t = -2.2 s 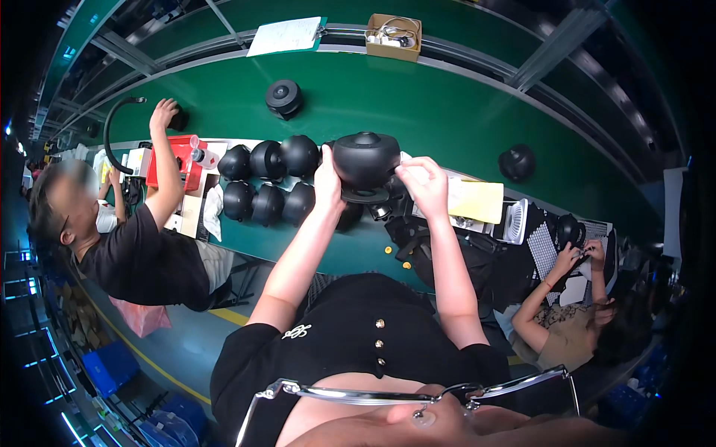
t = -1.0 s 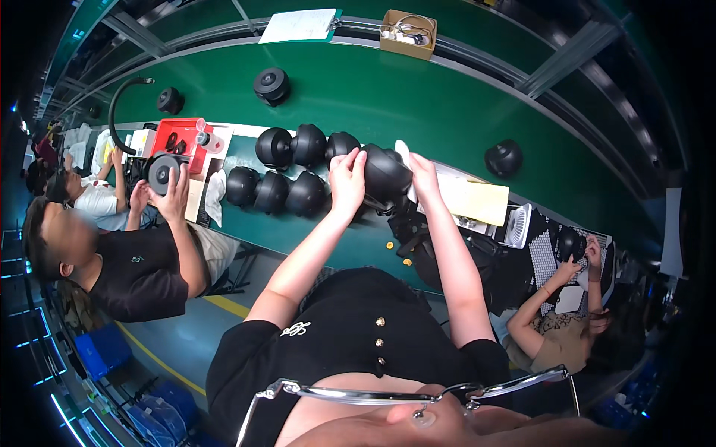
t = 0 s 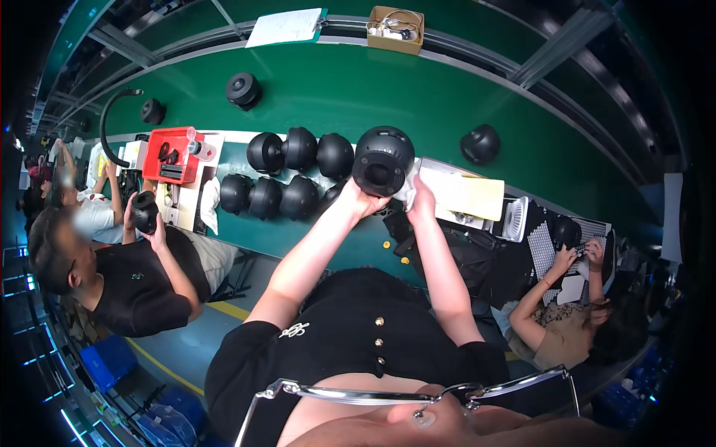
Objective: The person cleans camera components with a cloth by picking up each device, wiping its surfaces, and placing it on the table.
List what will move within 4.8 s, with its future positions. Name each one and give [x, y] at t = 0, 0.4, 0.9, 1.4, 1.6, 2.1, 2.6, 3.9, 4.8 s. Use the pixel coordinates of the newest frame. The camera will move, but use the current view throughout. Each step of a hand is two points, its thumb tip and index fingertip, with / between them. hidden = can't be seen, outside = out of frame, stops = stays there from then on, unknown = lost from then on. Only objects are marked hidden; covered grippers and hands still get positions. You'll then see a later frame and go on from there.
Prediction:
black round camera device: [383, 161] [369, 156] [362, 152] [355, 152] [350, 162] [348, 167] [346, 173] [343, 159] [346, 167]
white cleaning cloth: [409, 186] [420, 163] [368, 163] [347, 161] [368, 131] [408, 165] [363, 169] [352, 179] [338, 182]
left hand: [363, 162]/[384, 162] [334, 156]/[376, 156] [326, 156]/[367, 151] [325, 160]/[358, 161] [321, 159]/[354, 160] [313, 167]/[353, 167] [315, 173]/[351, 174] [306, 160]/[343, 158] [312, 165]/[346, 170]
right hand: [418, 174]/[410, 170] [430, 159]/[427, 154] [375, 191]/[359, 177] [363, 176]/[345, 163] [363, 164]/[355, 143] [411, 161]/[416, 167] [364, 188]/[366, 179] [373, 178]/[362, 169] [354, 183]/[343, 174]

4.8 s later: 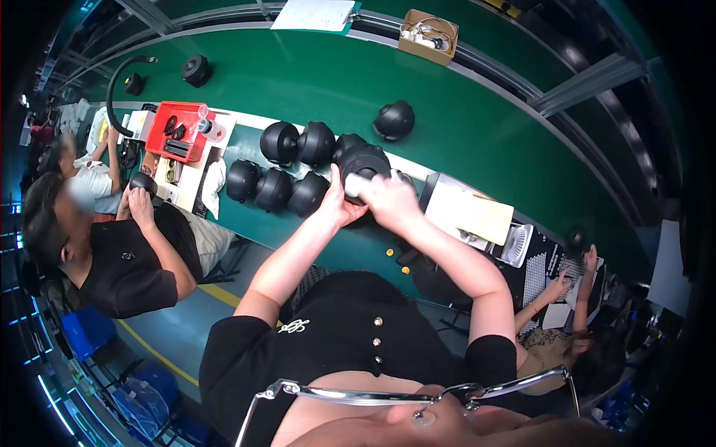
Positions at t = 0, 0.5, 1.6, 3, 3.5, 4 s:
black round camera device: [365, 170] [360, 167] [373, 159] [398, 166] [393, 169] [381, 158]
white cleaning cloth: [357, 186] [368, 164] [400, 150] [395, 214] [412, 217] [413, 144]
left hand: [331, 162]/[364, 173] [331, 157]/[367, 167] [338, 144]/[374, 155] [398, 203]/[379, 128] [381, 212]/[379, 143] [382, 197]/[371, 134]
right hand: [374, 189]/[364, 178] [374, 189]/[360, 173] [403, 151]/[393, 136] [429, 152]/[396, 145] [435, 152]/[403, 153] [403, 169]/[400, 155]

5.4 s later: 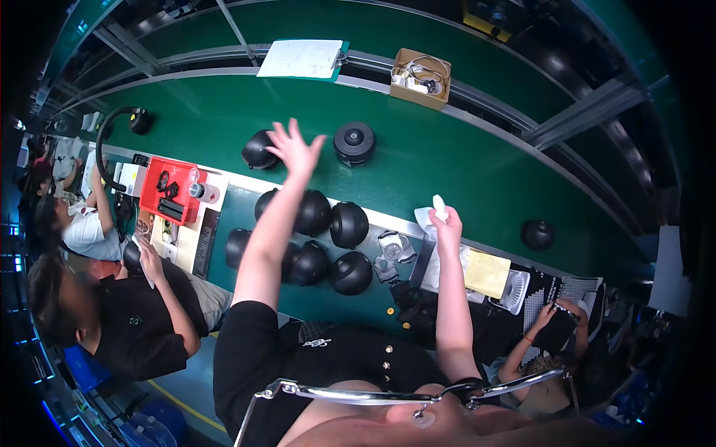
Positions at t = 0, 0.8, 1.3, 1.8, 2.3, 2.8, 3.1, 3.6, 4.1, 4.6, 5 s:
white cleaning cloth: [432, 216] [394, 267] [418, 289] [426, 288] [427, 275] [413, 250] [409, 253] [390, 271] [402, 276] [394, 274] [377, 262]
black round camera device: [261, 150] [375, 227] [391, 242] [379, 222] [374, 222] [377, 234] [362, 230] [361, 241] [355, 243] [373, 240] [375, 241]
left hand: [323, 143]/[294, 119] [347, 250]/[365, 188] [378, 261]/[371, 220] [337, 217]/[362, 214] [344, 221]/[368, 216] [350, 230]/[373, 229] [340, 232]/[359, 229] [332, 239]/[354, 234] [341, 252]/[361, 248] [347, 250]/[372, 248] [356, 243]/[376, 244]
right hand: [434, 214]/[438, 207] [405, 211]/[383, 211] [429, 229]/[405, 235] [442, 267]/[449, 266] [454, 250]/[457, 243] [403, 255]/[408, 231] [414, 247]/[416, 237] [392, 261]/[394, 256] [405, 269]/[405, 263] [370, 283]/[367, 278] [375, 264]/[372, 261]

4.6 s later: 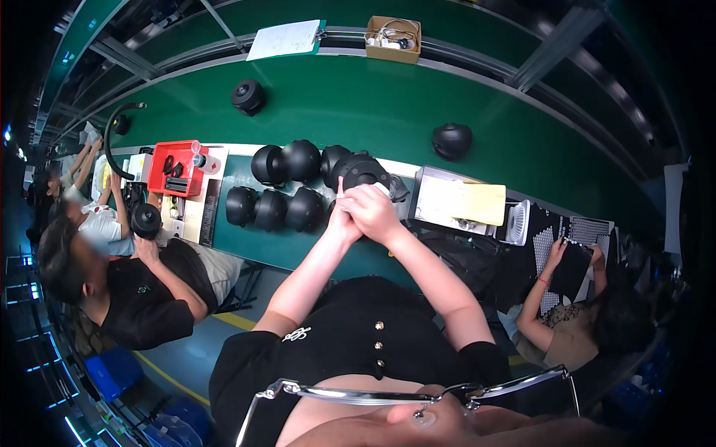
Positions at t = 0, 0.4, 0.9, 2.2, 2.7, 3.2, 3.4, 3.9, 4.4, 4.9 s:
white cleaning cloth: [378, 190] [360, 181] [379, 173] [359, 199] [367, 185] [410, 189] [402, 217] [399, 223] [421, 170] [399, 167]
black round camera device: [361, 177] [364, 178] [354, 179] [354, 176] [357, 176] [373, 169] [396, 173] [394, 178] [378, 166] [360, 164]
left hand: [334, 182]/[359, 178] [343, 176]/[364, 178] [339, 174]/[360, 175] [325, 171]/[349, 169] [329, 171]/[353, 170] [373, 184]/[348, 148] [393, 206]/[356, 137] [397, 213]/[358, 157] [378, 190]/[360, 168] [368, 182]/[344, 164]
right hand: [356, 202]/[351, 196] [359, 183]/[356, 180] [362, 183]/[362, 181] [374, 182]/[368, 177] [382, 172]/[378, 167] [422, 148]/[404, 159] [422, 157]/[391, 155] [424, 166]/[397, 159] [422, 164]/[419, 158] [390, 166]/[394, 153]

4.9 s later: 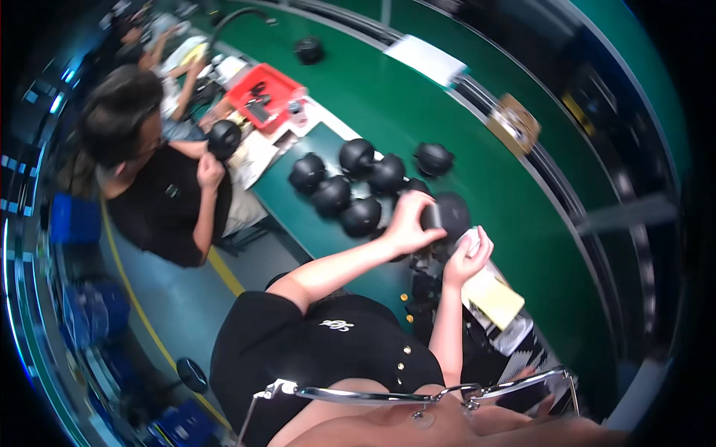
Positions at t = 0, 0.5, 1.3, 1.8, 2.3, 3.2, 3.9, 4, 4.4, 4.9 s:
white cleaning cloth: [471, 240] [437, 269] [453, 290] [451, 298] [434, 305] [430, 316] [431, 321] [430, 321] [429, 322] [427, 315]
black round camera device: [446, 217] [458, 236] [482, 266] [477, 269] [451, 269] [451, 279] [452, 283] [451, 283] [450, 284] [447, 275]
black round camera device: [433, 159] [433, 159] [432, 136] [351, 271] [355, 269] [365, 264] stops
left hand: [442, 235]/[435, 208] [444, 255]/[447, 223] [428, 150]/[428, 121] [334, 285]/[364, 270] [394, 280]/[404, 255] [439, 295]/[433, 272] [437, 299]/[431, 278] [437, 299]/[431, 278] [435, 298]/[430, 279] [442, 277]/[430, 270]
right hand: [466, 235]/[474, 226] [474, 238]/[464, 225] [497, 288]/[490, 264] [497, 278]/[486, 259] [475, 272]/[461, 257] [470, 267]/[453, 254] [471, 271]/[456, 259] [472, 272]/[457, 259] [470, 273]/[455, 261] [466, 269]/[450, 256]

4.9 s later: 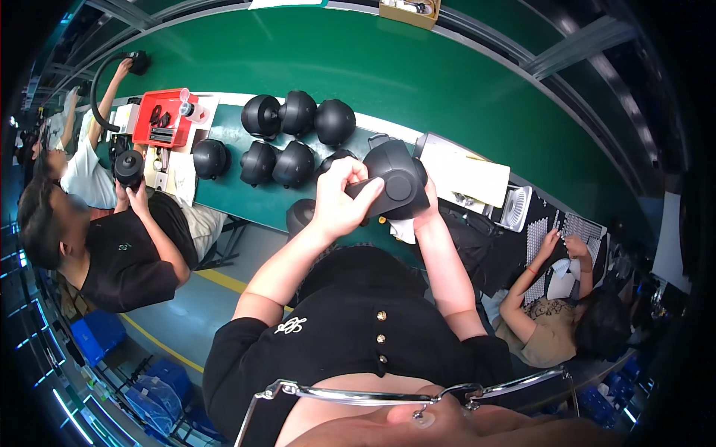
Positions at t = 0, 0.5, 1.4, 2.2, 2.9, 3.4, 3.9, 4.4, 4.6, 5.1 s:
white cleaning cloth: [402, 230] [411, 122] [390, 194] [380, 101] [360, 119] [376, 170] [394, 175] [399, 167] hidden hidden
black round camera device: [393, 180] [415, 86] [402, 80] [383, 68] [338, 57] stops
black round camera device: [301, 217] [301, 217] [367, 151] [338, 172] [327, 171] [340, 147] [350, 148] [365, 150] [381, 155] [395, 170]
left hand: [382, 186]/[364, 186] [292, 195]/[269, 181] [343, 147]/[335, 123] [293, 152]/[321, 152] [283, 154]/[310, 153] [293, 128]/[324, 126] [304, 125]/[337, 122] [322, 132]/[351, 131] [332, 124]/[360, 128] [367, 136]/[377, 133]
right hand: [418, 161]/[392, 157] [438, 87]/[421, 85] [389, 139]/[382, 129] [363, 81]/[390, 61] [349, 97]/[350, 99] [372, 157]/[380, 149] [388, 163]/[397, 152] [400, 141]/[393, 116] [417, 143]/[395, 132] [405, 139]/[388, 127]

